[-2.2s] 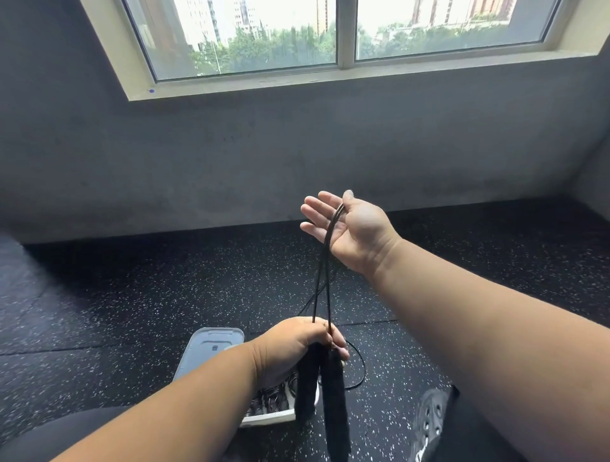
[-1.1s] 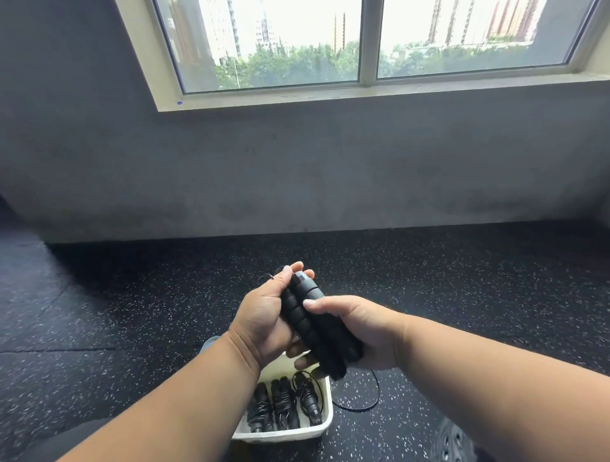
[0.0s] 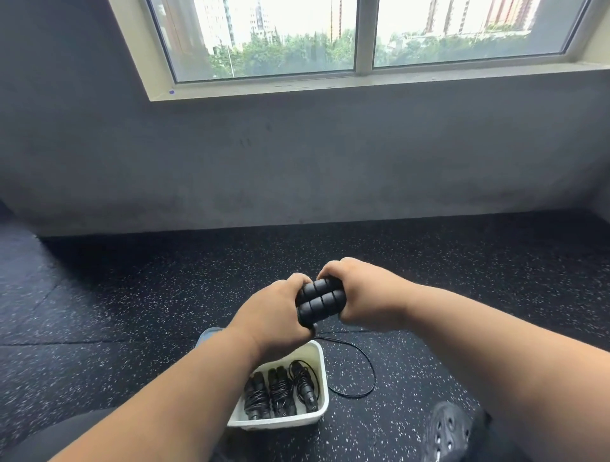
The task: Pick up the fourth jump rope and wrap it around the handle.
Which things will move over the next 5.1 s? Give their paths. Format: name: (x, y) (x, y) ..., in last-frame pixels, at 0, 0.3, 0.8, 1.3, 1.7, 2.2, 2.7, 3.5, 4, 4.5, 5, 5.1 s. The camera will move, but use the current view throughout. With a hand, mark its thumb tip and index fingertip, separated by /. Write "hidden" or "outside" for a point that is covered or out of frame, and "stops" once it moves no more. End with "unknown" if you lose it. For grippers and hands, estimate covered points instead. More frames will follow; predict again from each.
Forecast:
black jump rope: (318, 301) (309, 280) (265, 272) (293, 276) (290, 307) (328, 351) (278, 299) (299, 296) (327, 363) (291, 294) (307, 345) (321, 358)
left hand: (312, 324)/(308, 297) (306, 308)/(304, 288) (253, 289)/(256, 272) (297, 306)/(289, 286) (290, 334)/(291, 314) (309, 360)/(315, 349) (270, 317)/(280, 287) (321, 318)/(305, 289) (309, 363)/(327, 346) (317, 318)/(290, 294) (296, 354)/(320, 322) (313, 370)/(338, 334)
right hand: (345, 308)/(322, 290) (326, 295)/(329, 229) (306, 310)/(319, 316) (314, 286)/(320, 306) (300, 337)/(312, 341) (312, 321)/(326, 320) (306, 330)/(320, 337) (315, 293)/(332, 314) (320, 348)/(332, 333) (308, 318)/(321, 331) (318, 347)/(327, 341) (326, 342)/(336, 334)

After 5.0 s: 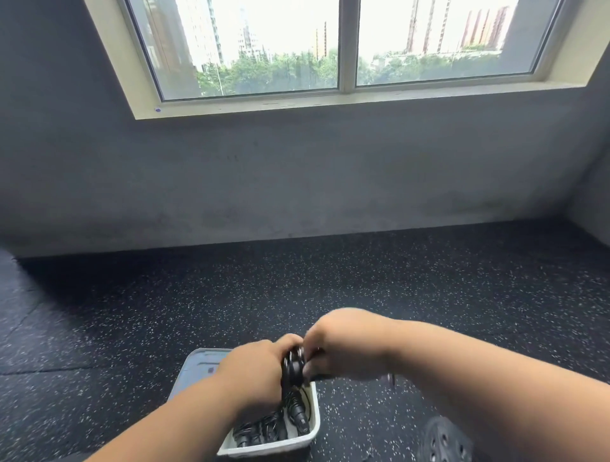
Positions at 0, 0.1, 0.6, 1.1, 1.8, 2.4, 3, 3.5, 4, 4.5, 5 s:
black jump rope: (294, 367) (308, 380) (295, 314) (290, 362) (272, 308) (290, 333) (276, 318) (276, 317) (282, 307) (282, 301) (288, 305)
left hand: (283, 376)/(307, 342) (300, 393)/(325, 353) (314, 350)/(302, 293) (280, 390)/(302, 345) (289, 338)/(275, 283) (309, 361)/(293, 313) (294, 338)/(275, 297) (293, 337)/(260, 290) (305, 351)/(291, 294) (300, 346)/(308, 305) (284, 277)/(292, 285)
right hand: (305, 369)/(313, 361) (313, 363)/(323, 354) (315, 301)/(320, 314) (304, 347)/(311, 348) (301, 330)/(306, 347) (301, 350)/(319, 359) (295, 347)/(304, 341) (294, 352)/(295, 336) (297, 346)/(295, 338) (301, 336)/(294, 325) (293, 345)/(298, 338)

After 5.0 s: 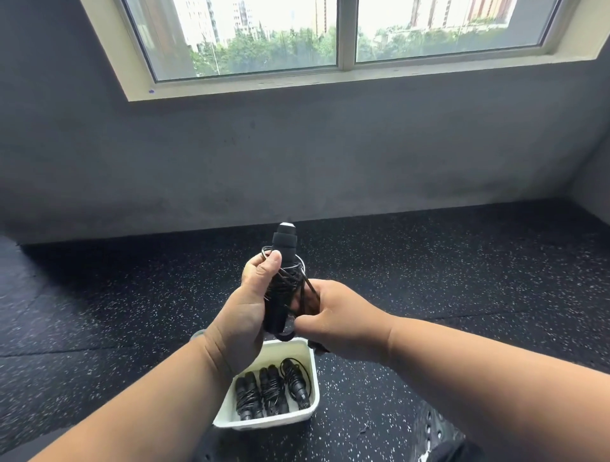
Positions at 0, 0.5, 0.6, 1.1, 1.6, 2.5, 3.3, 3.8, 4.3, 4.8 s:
black jump rope: (284, 285) (268, 285) (267, 284) (274, 284) (273, 287) (278, 283) (265, 277) (259, 276) (267, 269) (272, 264)
left hand: (279, 256)/(289, 266) (261, 255)/(276, 264) (259, 252)/(276, 268) (263, 252)/(290, 265) (258, 262)/(283, 266) (265, 261)/(260, 257) (252, 253)/(247, 253) (244, 256)/(234, 254) (271, 262)/(260, 242) (293, 267)/(266, 242)
right hand: (289, 323)/(294, 316) (293, 320)/(285, 318) (296, 309)/(287, 312) (290, 265)/(289, 291) (276, 276)/(271, 295) (289, 312)/(293, 304) (269, 335)/(277, 288) (280, 307)/(289, 312) (305, 272)/(316, 275) (305, 244)/(298, 228)

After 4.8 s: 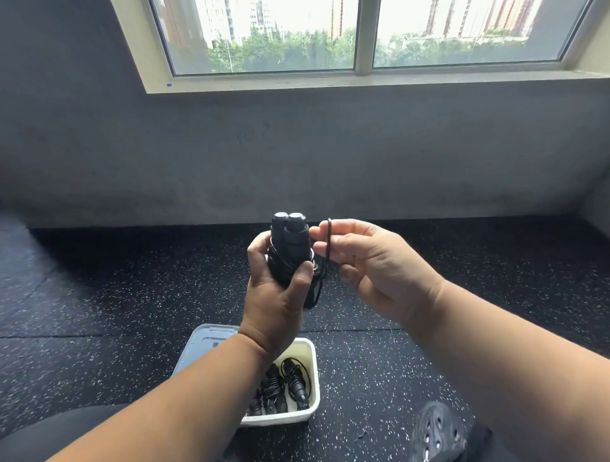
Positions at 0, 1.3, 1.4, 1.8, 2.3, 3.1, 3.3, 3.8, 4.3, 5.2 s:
black jump rope: (291, 262) (294, 268) (295, 270) (291, 267) (290, 272) (293, 271) (301, 277) (306, 284) (298, 282) (308, 291)
left hand: (311, 266)/(284, 240) (291, 275)/(292, 243) (289, 274)/(296, 245) (287, 265)/(296, 238) (270, 265)/(300, 235) (272, 261)/(303, 231) (294, 269)/(316, 241) (301, 290)/(317, 252) (294, 286)/(306, 250) (303, 293)/(318, 260)
right hand: (325, 245)/(319, 228) (338, 239)/(322, 247) (337, 243)/(320, 246) (331, 246)/(313, 245) (325, 244)/(303, 255) (325, 256)/(319, 276) (325, 258)/(329, 270) (322, 260)/(324, 272) (317, 280)/(306, 274) (325, 282)/(325, 293)

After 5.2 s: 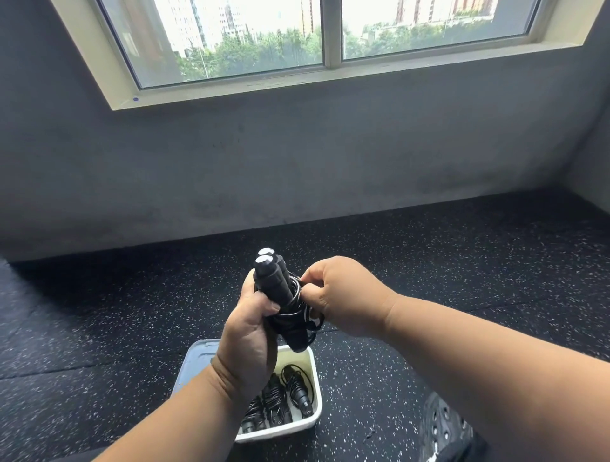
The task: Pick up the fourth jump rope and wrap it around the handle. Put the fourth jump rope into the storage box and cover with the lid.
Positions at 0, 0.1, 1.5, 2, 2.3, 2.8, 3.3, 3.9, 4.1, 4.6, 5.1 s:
black jump rope: (286, 301) (288, 301) (279, 291) (279, 280) (280, 278) (276, 273) (277, 283) (292, 300) (296, 310) (283, 315) (279, 347)
left hand: (279, 305)/(292, 268) (279, 304)/(292, 268) (260, 279)/(297, 259) (318, 290)/(268, 248) (303, 287)/(281, 260) (298, 283)/(277, 258) (301, 294)/(279, 264) (309, 303)/(300, 283) (299, 307)/(310, 289) (297, 299)/(299, 298) (271, 320)/(290, 338)
right hand: (304, 289)/(305, 301) (306, 287)/(305, 300) (300, 279)/(302, 286) (307, 276)/(304, 278) (308, 277)/(311, 282) (308, 275)/(301, 272) (306, 283)/(295, 276) (301, 267)/(298, 266) (289, 281)/(302, 279) (290, 286)/(286, 302) (280, 360)/(280, 352)

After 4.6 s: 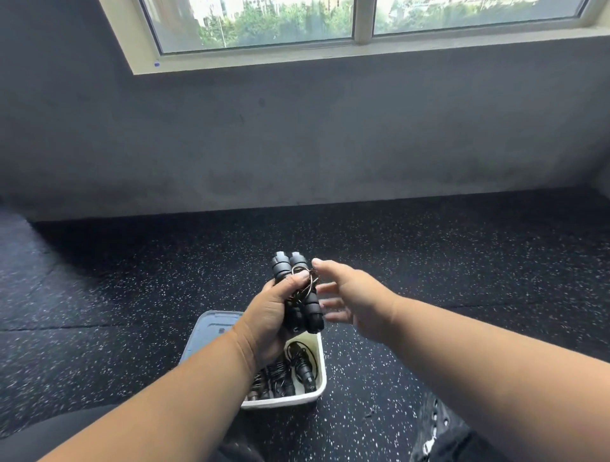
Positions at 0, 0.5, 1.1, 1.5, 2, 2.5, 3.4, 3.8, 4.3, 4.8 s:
black jump rope: (298, 291) (290, 322) (265, 350) (264, 326) (264, 326) (264, 326) hidden hidden hidden hidden
white plastic storage box: (286, 371) (286, 371) (270, 350) (270, 347) (282, 326) (282, 326) (288, 337) (285, 343) (286, 341) (302, 323)
gray plastic box lid: (210, 333) (210, 333) (210, 333) (214, 333) (213, 337) (210, 332) (288, 319) (286, 331) (287, 336) (304, 316)
left hand: (314, 276)/(314, 276) (284, 296)/(301, 315) (257, 324)/(256, 328) (213, 354)/(214, 360) (236, 364)/(237, 367) (227, 357)/(225, 360) (257, 302)/(256, 285) (245, 341)/(241, 351) (242, 354)/(247, 360) (266, 328)/(269, 330)
right hand: (308, 263)/(302, 279) (292, 334)/(291, 327) (303, 364)/(317, 353) (316, 351)/(315, 347) (327, 330)/(325, 327) (328, 329)/(327, 327) (326, 312)/(325, 324) (323, 335)/(323, 330) (329, 349)/(323, 342) (344, 327)/(343, 330)

